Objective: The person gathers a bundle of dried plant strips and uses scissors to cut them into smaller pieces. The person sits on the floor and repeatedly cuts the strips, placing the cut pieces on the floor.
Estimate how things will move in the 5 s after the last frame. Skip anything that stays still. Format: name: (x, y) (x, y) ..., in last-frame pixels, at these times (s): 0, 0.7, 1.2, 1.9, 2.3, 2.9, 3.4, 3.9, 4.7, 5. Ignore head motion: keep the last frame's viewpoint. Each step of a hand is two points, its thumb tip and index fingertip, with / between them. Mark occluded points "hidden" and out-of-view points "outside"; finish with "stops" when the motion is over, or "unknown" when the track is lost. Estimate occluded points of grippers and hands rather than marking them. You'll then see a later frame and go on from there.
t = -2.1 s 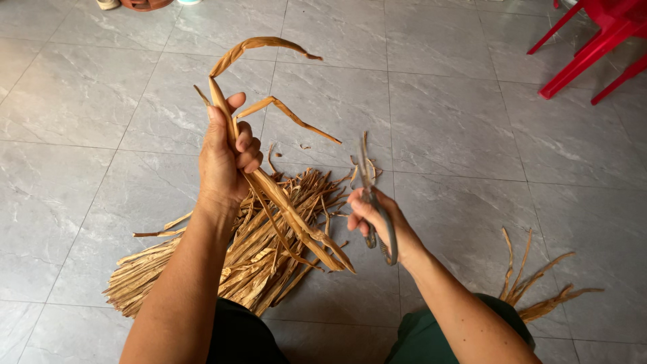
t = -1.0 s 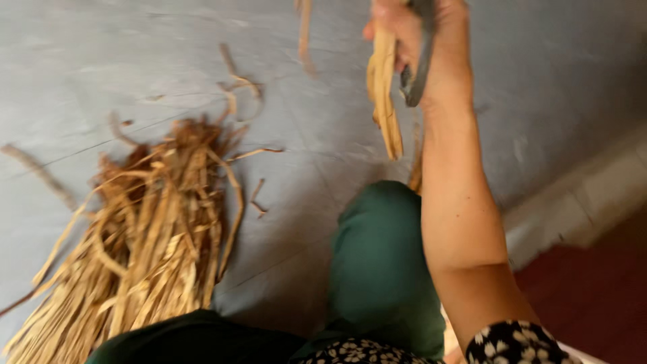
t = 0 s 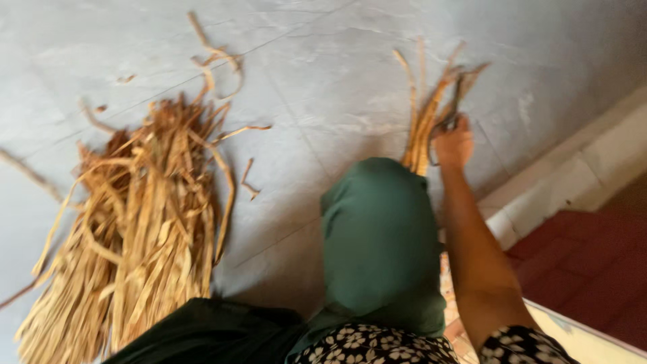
gray-handled scissors: (451, 116) (244, 116) (253, 109) (239, 106) (233, 107) (194, 109) (197, 93) (192, 105) (192, 138) (190, 148)
bunch of long curly dried strips: hidden (167, 244) (169, 245) (59, 269) outside (87, 124) (120, 122) (133, 116) (103, 124) (99, 116)
left hand: (52, 145)/(38, 128) (197, 256)/(179, 253) (190, 252)/(181, 252) (89, 266)/(90, 273) outside/(22, 244) (94, 111)/(89, 89) (82, 87)/(111, 78) (122, 80)/(131, 72) (36, 73)/(63, 76) (43, 69)/(57, 71)
right hand: (440, 121)/(454, 117) (230, 146)/(214, 116) (234, 138)/(223, 110) (226, 143)/(213, 112) (218, 143)/(206, 114) (176, 152)/(179, 122) (183, 131)/(189, 113) (185, 145)/(187, 120) (195, 176)/(192, 151) (179, 180)/(180, 154)

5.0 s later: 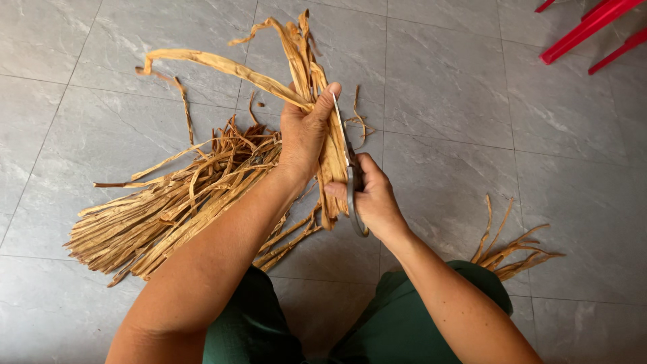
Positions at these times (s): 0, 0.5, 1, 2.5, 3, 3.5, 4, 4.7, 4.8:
gray-handled scissors: (350, 170) (351, 173) (370, 166) (360, 163) (348, 180) (351, 163) (340, 199) (334, 236) (335, 223)
bunch of long curly dried strips: (321, 121) (316, 127) (340, 128) (339, 118) (331, 123) (340, 135) (314, 133) (283, 131) (276, 128)
left hand: (333, 87)/(324, 88) (314, 74)/(313, 78) (334, 123)/(335, 98) (328, 98)/(335, 76) (320, 95)/(320, 77) (342, 113)/(362, 136) (322, 87)/(332, 80) (283, 70)/(309, 71) (282, 71)/(306, 72)
right hand: (329, 184)/(338, 169) (331, 187)/(329, 165) (349, 174)/(345, 164) (328, 176)/(336, 152) (314, 183)/(322, 160) (327, 182)/(342, 161) (320, 221)/(326, 189) (320, 253)/(324, 226) (328, 246)/(331, 215)

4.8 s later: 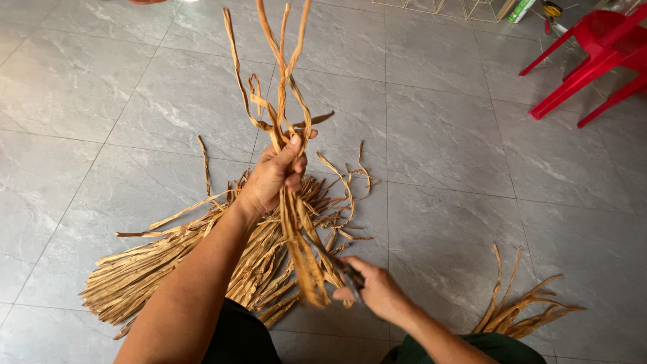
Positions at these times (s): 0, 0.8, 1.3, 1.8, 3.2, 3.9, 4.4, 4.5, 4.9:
gray-handled scissors: (342, 271) (411, 220) (415, 227) (413, 226) (448, 223) (441, 226) (440, 233) (432, 238) (436, 237)
bunch of long curly dried strips: (288, 182) (341, 198) (337, 190) (342, 197) (337, 195) (336, 201) (343, 217) (345, 224) (343, 223)
left hand: (295, 136)/(316, 135) (356, 209)/(365, 210) (351, 197)/(358, 202) (356, 207)/(363, 211) (346, 204)/(348, 198) (347, 209)/(344, 210) (351, 226)/(335, 241) (353, 234)/(336, 246) (352, 234)/(338, 245)
right hand: (335, 294)/(337, 263) (386, 243)/(401, 207) (394, 251)/(407, 220) (392, 250)/(402, 224) (428, 233)/(426, 221) (419, 234)/(421, 221) (425, 241)/(412, 225) (415, 251)/(404, 232) (418, 250)/(408, 234)

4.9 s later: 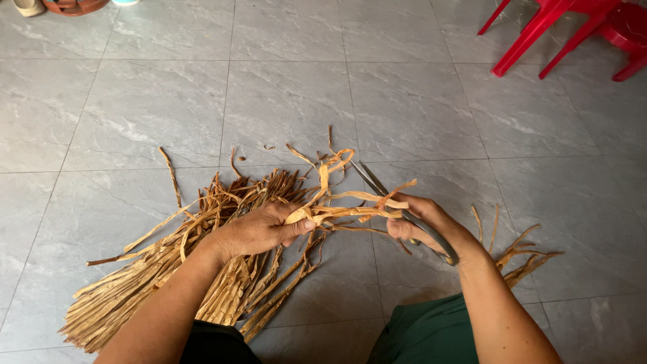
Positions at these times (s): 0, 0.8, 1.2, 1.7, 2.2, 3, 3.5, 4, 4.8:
gray-handled scissors: (402, 212) (396, 212) (397, 209) (443, 181) (409, 199) (390, 202) (376, 213) (326, 216) (528, 298)
bunch of long curly dried strips: (308, 214) (312, 212) (319, 224) (252, 185) (259, 185) (262, 189) (255, 194) (288, 200) (528, 280)
left hand: (316, 225)/(308, 237) (318, 224)/(311, 236) (327, 235)/(327, 242) (270, 175)/(268, 202) (272, 178)/(266, 205) (273, 175)/(302, 178) (255, 146)/(276, 143) (271, 141)/(287, 127) (269, 186)/(262, 176)
right hand: (385, 228)/(376, 214) (384, 233)/(375, 215) (383, 214)/(372, 210) (436, 189)/(415, 183) (393, 206)/(387, 199) (384, 206)/(369, 207) (355, 219)/(357, 204) (304, 232)/(313, 206) (519, 289)/(537, 298)

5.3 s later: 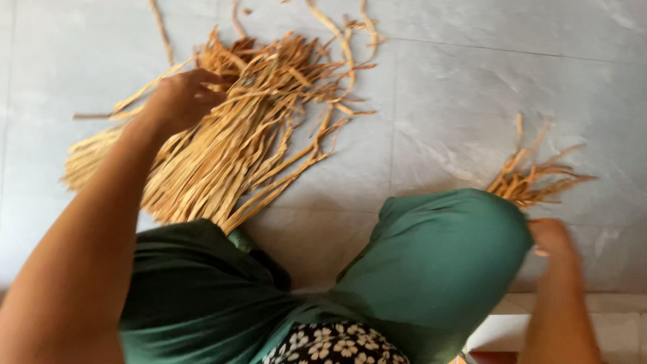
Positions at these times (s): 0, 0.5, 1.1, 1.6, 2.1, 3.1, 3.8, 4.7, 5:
gray-handled scissors: (529, 186) (469, 85) (380, 100) (380, 95) (384, 90) (436, 45) (415, 22) (407, 38) (446, 17)
thick bunch of dried plant strips: hidden (232, 165) (239, 163) (225, 149) (178, 114) outside outside outside outside
left hand: (226, 97)/(221, 80) (250, 197)/(242, 187) (237, 178)/(228, 172) (241, 170)/(240, 168) (184, 145)/(178, 141) outside outside outside outside
right hand: (529, 176)/(546, 173) (452, 114)/(468, 39) (374, 127)/(378, 92) (374, 124)/(379, 87) (374, 113)/(375, 78) (423, 42)/(419, 24) (394, 35)/(388, 26) (376, 66)/(383, 39) (409, 40)/(416, 4)

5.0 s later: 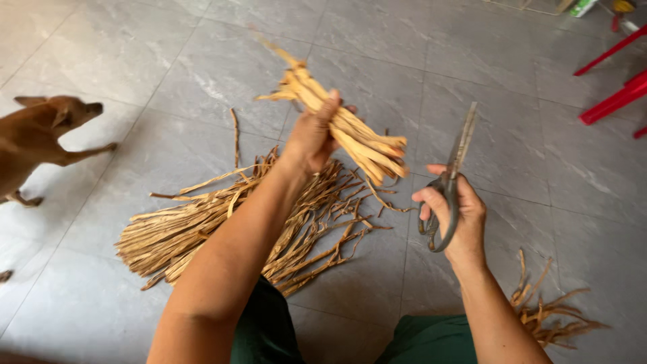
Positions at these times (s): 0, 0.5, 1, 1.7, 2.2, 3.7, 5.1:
gray-handled scissors: (449, 182) (418, 190) (427, 194) (425, 200) (435, 193) (431, 191) (480, 179)
thick bunch of dried plant strips: (336, 119) (323, 111) (335, 121) (335, 122) (343, 130) (351, 134) (350, 133)
left hand: (334, 93)/(342, 102) (314, 81)/(323, 93) (331, 93)/(340, 104) (334, 95)/(340, 103) (349, 102)/(353, 105) (356, 110)/(355, 115) (354, 109)/(355, 112)
right hand: (424, 191)/(429, 170) (394, 208)/(415, 173) (403, 218)/(418, 176) (407, 229)/(419, 180) (412, 212)/(427, 176) (404, 212)/(424, 171) (453, 178)/(461, 168)

